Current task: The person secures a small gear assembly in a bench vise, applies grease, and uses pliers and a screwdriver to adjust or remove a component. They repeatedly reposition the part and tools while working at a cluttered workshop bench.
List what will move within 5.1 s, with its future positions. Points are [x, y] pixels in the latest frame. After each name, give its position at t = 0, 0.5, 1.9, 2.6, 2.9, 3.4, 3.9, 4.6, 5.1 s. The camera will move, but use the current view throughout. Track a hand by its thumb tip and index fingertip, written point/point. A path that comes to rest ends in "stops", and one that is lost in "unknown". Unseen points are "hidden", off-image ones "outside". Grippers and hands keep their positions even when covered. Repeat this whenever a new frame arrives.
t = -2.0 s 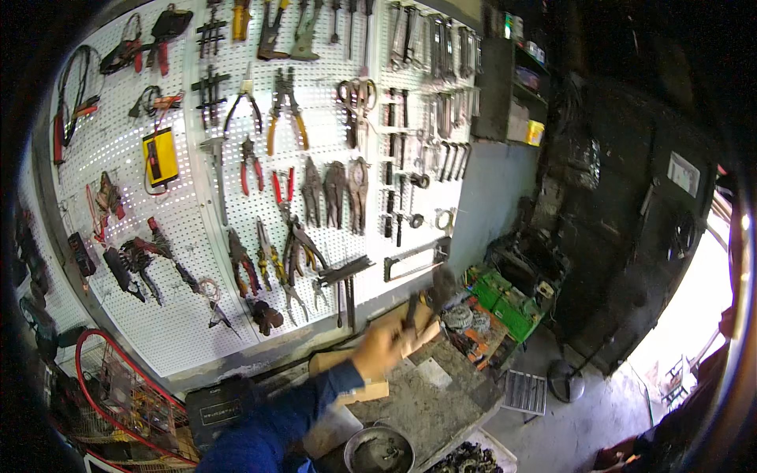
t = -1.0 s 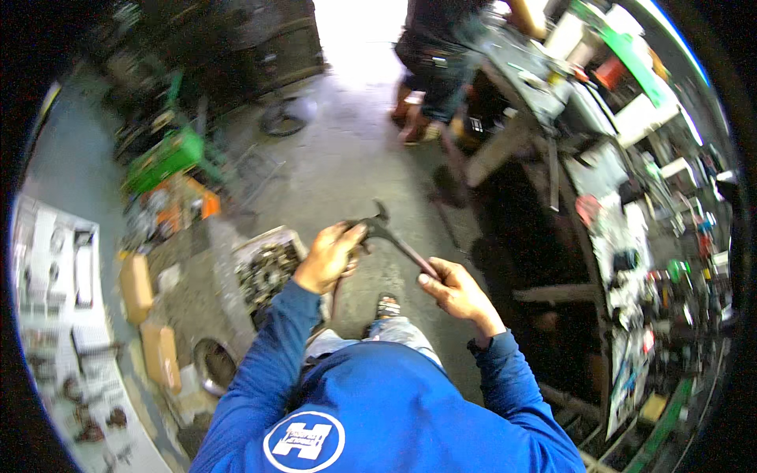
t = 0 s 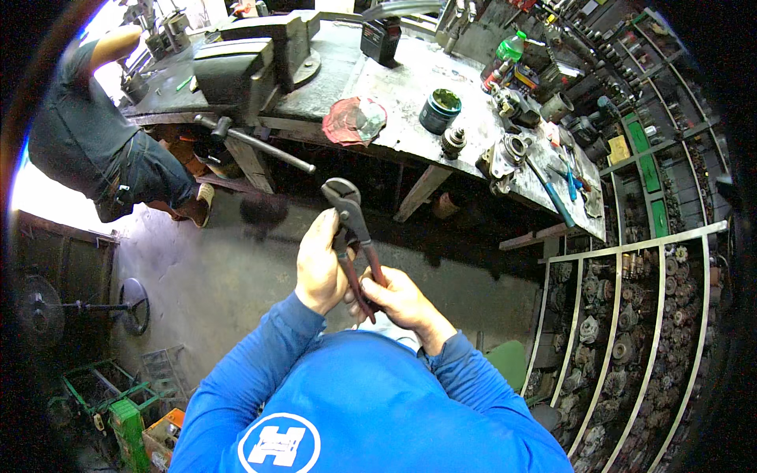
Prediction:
red-handled groove-joint pliers: [354, 240] [471, 198] [492, 124] [498, 112] [515, 125] [500, 110] [491, 120] [485, 122] [483, 123]
left hand: [326, 213]/[344, 210] [468, 198]/[465, 186] [459, 149]/[450, 139] [459, 148]/[449, 139] [465, 144]/[451, 130] [492, 99]/[490, 102] [482, 111]/[482, 119] [471, 100]/[474, 108] [476, 124]/[467, 119]
right hand: [359, 281]/[352, 290] [465, 228]/[470, 226] [510, 117]/[495, 107] [524, 117]/[509, 105] [531, 146]/[519, 151] [517, 125]/[502, 132] [508, 135]/[501, 145] [490, 141]/[484, 148] [497, 149]/[500, 167]

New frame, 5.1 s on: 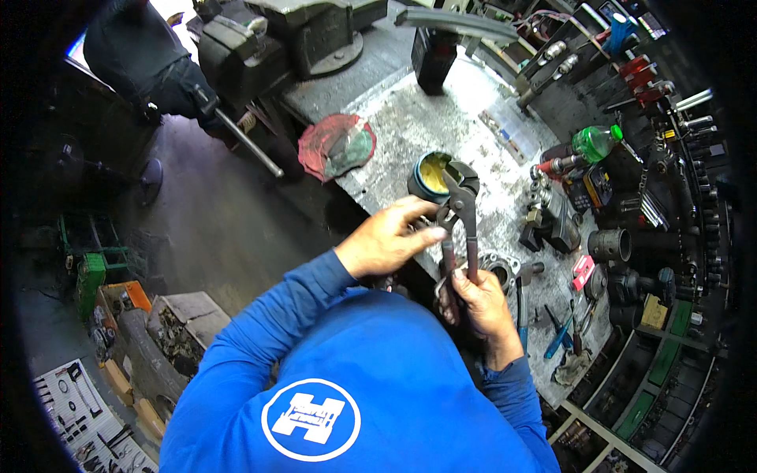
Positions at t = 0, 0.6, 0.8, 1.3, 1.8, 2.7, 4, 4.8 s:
red-handled groove-joint pliers: [459, 231] [475, 278] [473, 277] [468, 275] [463, 268] [467, 258] [478, 266] [472, 263]
small steel gear assembly: hidden [423, 228] [423, 228] [423, 230] [428, 232] [435, 236] [440, 237] [439, 241]
left hand: [437, 231]/[442, 213] [433, 239]/[430, 215] [435, 237]/[431, 219] [432, 241]/[431, 222] [430, 245]/[432, 223] [436, 246]/[435, 224] [446, 248]/[440, 227] [443, 254]/[438, 229]
right hand: [454, 273]/[446, 293] [479, 312]/[472, 310] [480, 310]/[471, 311] [477, 310]/[471, 314] [482, 298]/[468, 306] [488, 268]/[482, 296] [479, 313]/[505, 318] [479, 292]/[497, 317]

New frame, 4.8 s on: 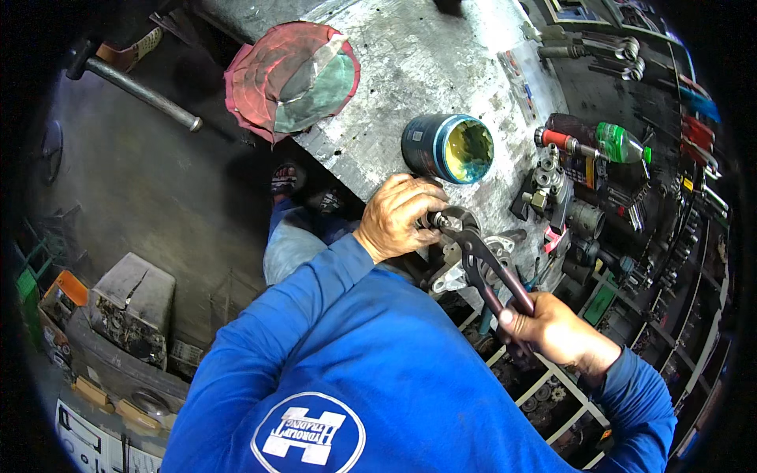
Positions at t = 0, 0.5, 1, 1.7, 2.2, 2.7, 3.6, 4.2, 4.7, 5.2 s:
red-handled groove-joint pliers: [487, 270] [481, 272] [470, 257] [484, 260] [486, 263] [511, 258] [500, 194] stops
small steel gear assembly: [438, 219] [426, 205] [422, 205] [434, 212] [437, 213] [422, 202] [434, 270] [198, 208] hidden hidden
left hand: [439, 232]/[440, 206] [429, 221]/[433, 192] [423, 212]/[429, 187] [431, 220]/[441, 197] [434, 222]/[443, 199] [432, 215]/[435, 191] [420, 248]/[420, 210] [282, 212]/[236, 127] [127, 105]/[157, 85] [114, 134]/[124, 133]
right hand: [499, 316]/[509, 337] [491, 321]/[476, 317] [487, 306]/[470, 300] [507, 294]/[498, 309] [500, 298]/[502, 315] [519, 305]/[511, 297] [483, 237]/[497, 207] [226, 214]/[258, 95] unknown

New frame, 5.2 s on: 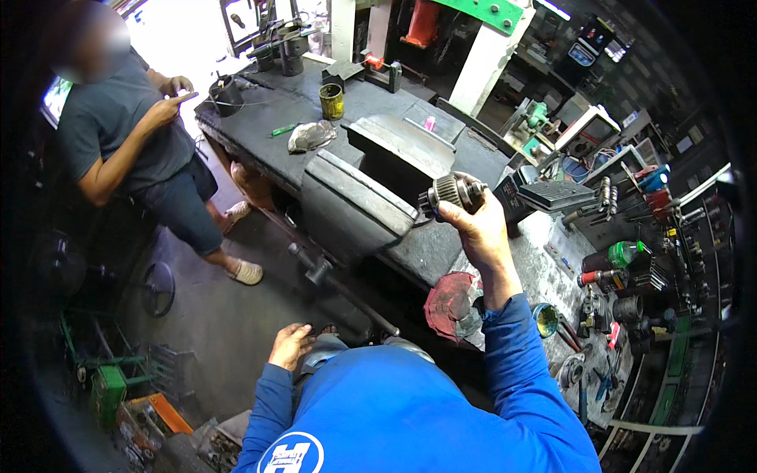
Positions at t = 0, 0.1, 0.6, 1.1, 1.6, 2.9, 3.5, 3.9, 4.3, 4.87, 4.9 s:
small steel gear assembly: [452, 195] [444, 187] [411, 177] [410, 176] [407, 174] [409, 177] [409, 178] [409, 178] [404, 184] [412, 177] [412, 177]
steel vise handle bar: [345, 292] [345, 292] [345, 292] [345, 292] [343, 290] [367, 306] [344, 291] [352, 303] [330, 306] [315, 296] [317, 297]
left hand: [308, 325]/[309, 325] [298, 315]/[299, 314] [307, 297]/[309, 297] [334, 318]/[340, 319] [354, 308]/[378, 324] [408, 345]/[405, 340] [374, 335]/[371, 322] [372, 201]/[372, 171] [403, 210]/[405, 163] [401, 200]/[393, 137] [399, 194]/[386, 131]
right hand: [441, 205]/[450, 178] [428, 204]/[449, 169] [401, 203]/[421, 162] [395, 197]/[412, 157] [393, 195]/[407, 155] [398, 199]/[414, 158] [422, 249]/[439, 221] [386, 311]/[386, 319] [382, 314]/[373, 315] [348, 293]/[338, 296] [349, 293]/[339, 297]

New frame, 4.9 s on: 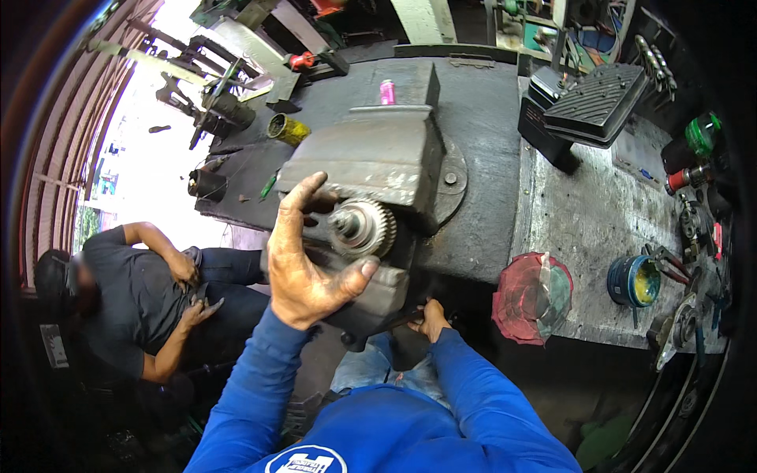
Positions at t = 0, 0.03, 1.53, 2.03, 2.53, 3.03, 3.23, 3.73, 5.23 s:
red-handled groove-joint pliers: [671, 265] [671, 265] [671, 265] [671, 265] [671, 265] [671, 265] [671, 265] [671, 265] [651, 242]
steel vise handle bar: [388, 324] [391, 323] [254, 342] [280, 391] hidden hidden hidden hidden hidden
left hand: [367, 260]/[313, 180] [356, 261]/[298, 180] [315, 329]/[309, 321] [363, 355]/[348, 327] [260, 330]/[249, 295] [384, 231]/[370, 193] [373, 231]/[364, 200] [372, 227]/[365, 191] [354, 215]/[338, 198]
right hand: [426, 297]/[418, 303] [427, 297]/[419, 305] [136, 371]/[176, 370] [231, 463]/[270, 438] [265, 471]/[256, 407] [512, 377]/[525, 374] [523, 389]/[533, 390] [548, 389]/[553, 392] [666, 261]/[669, 249]

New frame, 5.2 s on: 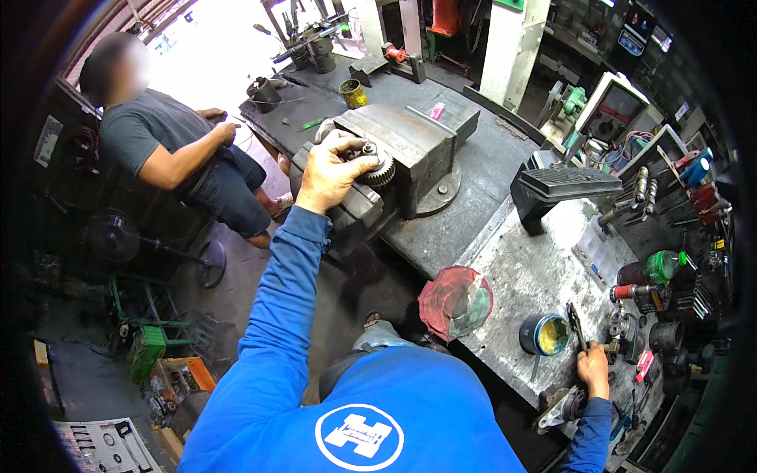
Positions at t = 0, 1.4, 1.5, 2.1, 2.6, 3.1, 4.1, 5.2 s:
red-handled groove-joint pliers: [580, 335] [467, 252] [450, 242] [412, 231] [412, 218] [409, 209] [434, 218] [409, 223]
left hand: [373, 162]/[370, 148] [373, 169]/[383, 151] [370, 168]/[385, 151] [379, 173]/[393, 155] [381, 174]/[390, 154] stops
right hand: [585, 353]/[593, 346] [464, 275]/[474, 284] [446, 270]/[453, 264] [387, 268]/[392, 259] [402, 256]/[404, 252] [400, 249]/[399, 250] [433, 259]/[436, 222] [396, 272]/[411, 248]

